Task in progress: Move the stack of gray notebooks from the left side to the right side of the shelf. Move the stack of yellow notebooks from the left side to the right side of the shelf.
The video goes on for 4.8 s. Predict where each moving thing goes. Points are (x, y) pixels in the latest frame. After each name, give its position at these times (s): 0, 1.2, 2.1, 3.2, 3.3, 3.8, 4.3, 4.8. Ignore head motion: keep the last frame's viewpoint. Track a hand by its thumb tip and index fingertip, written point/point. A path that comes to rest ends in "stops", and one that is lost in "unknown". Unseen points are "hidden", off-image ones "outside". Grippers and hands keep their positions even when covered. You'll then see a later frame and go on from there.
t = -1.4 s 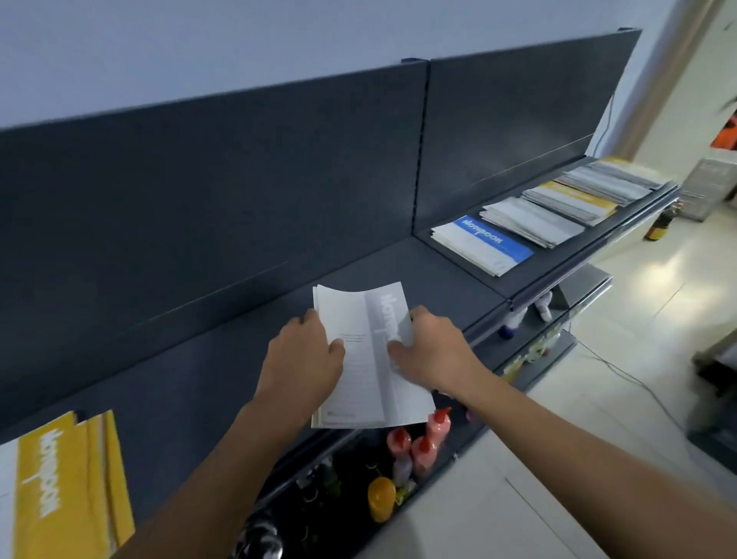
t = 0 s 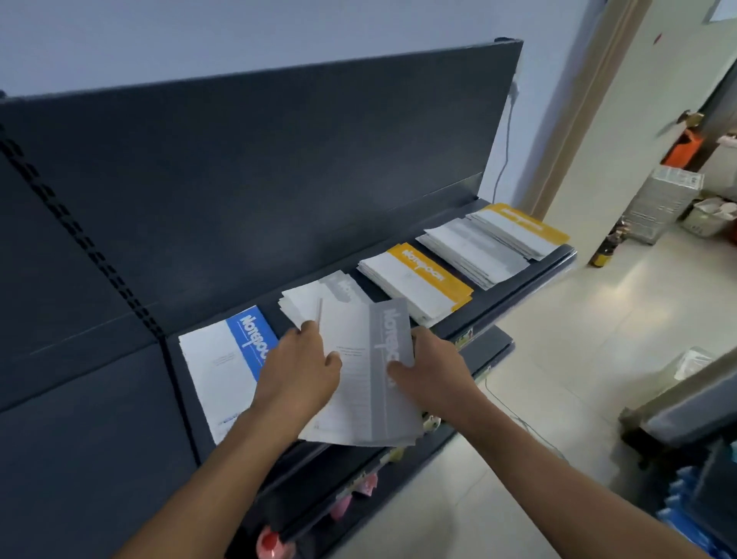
stack of gray notebooks: (362, 372) (354, 307) (356, 320) stops
left hand: (330, 344)/(317, 339) (322, 310)/(300, 307) (248, 334)/(232, 337) outside unknown
right hand: (393, 359)/(401, 344) (364, 301)/(365, 288) (282, 311)/(270, 295) outside outside outside outside outside

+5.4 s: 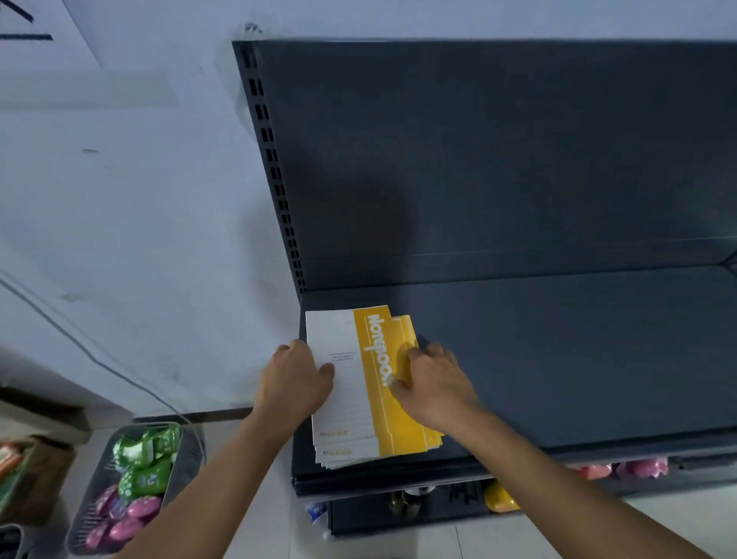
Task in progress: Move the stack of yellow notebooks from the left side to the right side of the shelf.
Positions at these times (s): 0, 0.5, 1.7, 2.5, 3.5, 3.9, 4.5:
stack of yellow notebooks: (366, 386) (359, 403) (376, 393) (627, 390) outside outside outside
left hand: (326, 358)/(308, 357) (320, 388)/(306, 382) (340, 351)/(324, 342) (607, 341)/(580, 300) outside outside outside
right hand: (392, 373)/(410, 365) (394, 396)/(405, 373) (403, 373)/(406, 370) (671, 373)/(691, 380) outside outside outside

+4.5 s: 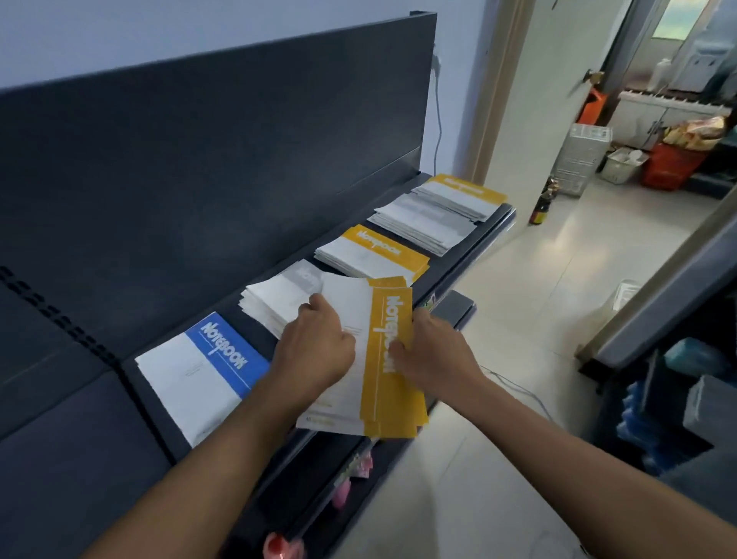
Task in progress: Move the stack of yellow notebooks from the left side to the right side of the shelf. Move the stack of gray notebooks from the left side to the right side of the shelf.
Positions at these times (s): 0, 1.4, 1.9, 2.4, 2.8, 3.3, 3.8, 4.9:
stack of yellow notebooks: (364, 355) (391, 241) (397, 240) (390, 244) (390, 244) hidden hidden hidden
left hand: (344, 327)/(319, 307) (361, 249)/(337, 257) (363, 247)/(337, 256) (323, 258)/(313, 268) (236, 324)/(236, 331) outside outside unknown
right hand: (398, 334)/(410, 334) (385, 234)/(385, 230) (389, 234)/(391, 228) (344, 238)/(340, 231) (273, 289)/(266, 281) outside outside unknown

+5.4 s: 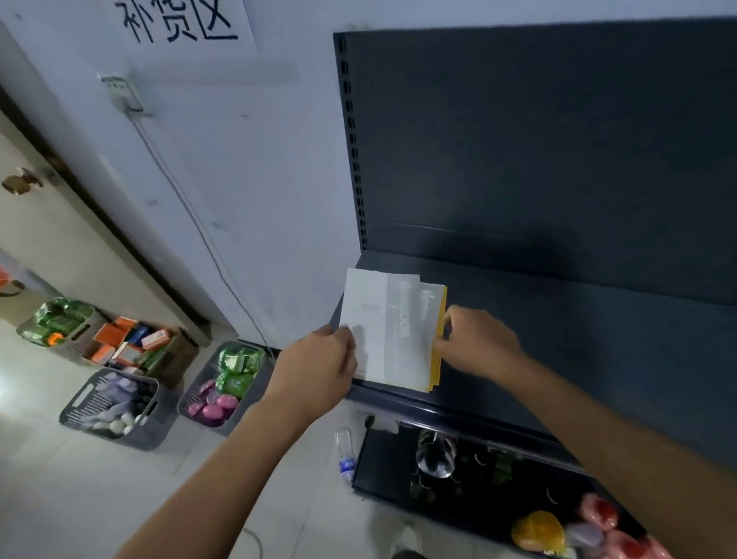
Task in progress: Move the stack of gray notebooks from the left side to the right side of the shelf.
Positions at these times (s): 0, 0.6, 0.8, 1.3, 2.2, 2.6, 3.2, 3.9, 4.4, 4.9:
stack of gray notebooks: (391, 328) (389, 334) (390, 334) (380, 338) (369, 336) (366, 331) (410, 314) (585, 348) outside outside
left hand: (351, 348)/(349, 348) (372, 304)/(350, 294) (374, 306)/(355, 294) (362, 319)/(348, 311) (342, 306)/(331, 299) (341, 299)/(329, 304) (395, 283)/(387, 275) (573, 301)/(552, 279) outside outside
right hand: (439, 336)/(444, 336) (433, 310)/(440, 313) (427, 305)/(439, 305) (417, 315)/(431, 312) (407, 322)/(419, 313) (411, 321)/(419, 327) (429, 294)/(448, 291) (628, 332)/(680, 333) outside outside

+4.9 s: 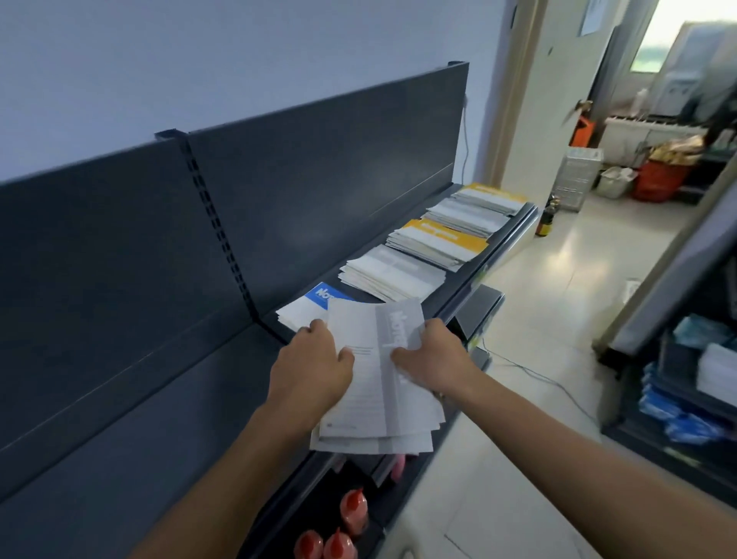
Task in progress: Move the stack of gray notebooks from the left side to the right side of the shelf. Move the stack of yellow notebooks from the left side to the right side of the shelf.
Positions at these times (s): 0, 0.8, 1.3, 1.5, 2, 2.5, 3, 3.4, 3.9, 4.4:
stack of gray notebooks: (375, 376) (462, 290) (518, 259) (521, 244) (496, 216) (473, 216) (463, 226) (462, 231) (449, 222) (449, 222)
left hand: (346, 341)/(326, 333) (448, 255)/(432, 253) (514, 225)/(495, 222) (516, 213)/(500, 213) (487, 192)/(482, 193) (469, 193)/(458, 193) (462, 203)/(450, 202) (457, 208)/(443, 207) (443, 222)/(430, 226) (421, 302)/(407, 313)
right hand: (397, 348)/(415, 344) (483, 265)/(492, 260) (544, 232)/(545, 227) (544, 217)/(543, 211) (512, 192)/(509, 185) (488, 189)/(479, 188) (475, 200)/(466, 194) (469, 203)/(464, 197) (446, 210)/(434, 207) (422, 280)/(405, 278)

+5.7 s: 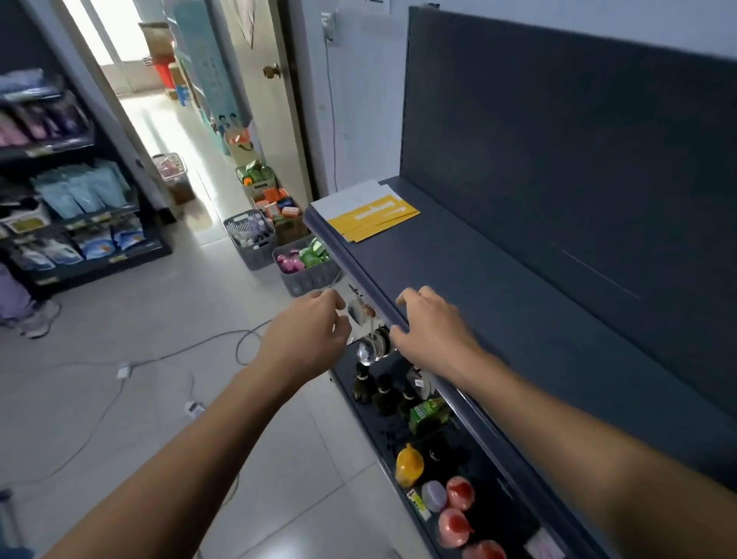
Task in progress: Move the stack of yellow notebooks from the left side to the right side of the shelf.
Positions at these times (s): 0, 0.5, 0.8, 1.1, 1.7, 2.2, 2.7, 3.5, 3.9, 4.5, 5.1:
stack of yellow notebooks: (365, 210) (365, 210) (365, 210) (365, 210) (363, 214) (365, 219) (358, 212) (371, 208) (385, 219) (472, 347) outside
left hand: (344, 309)/(342, 301) (306, 238)/(310, 235) (296, 215)/(303, 218) (312, 193)/(321, 195) (348, 191)/(349, 184) (359, 199)/(354, 190) (359, 191)/(348, 191) (367, 178)/(362, 178) (384, 188)/(379, 185) (480, 300)/(485, 284) outside/(698, 523)
right hand: (393, 322)/(402, 307) (348, 255)/(359, 245) (342, 239)/(355, 234) (350, 220)/(365, 216) (378, 212)/(399, 216) (372, 212)/(388, 220) (363, 208)/(380, 206) (378, 200)/(393, 207) (390, 213)/(405, 216) (489, 354)/(508, 376) outside

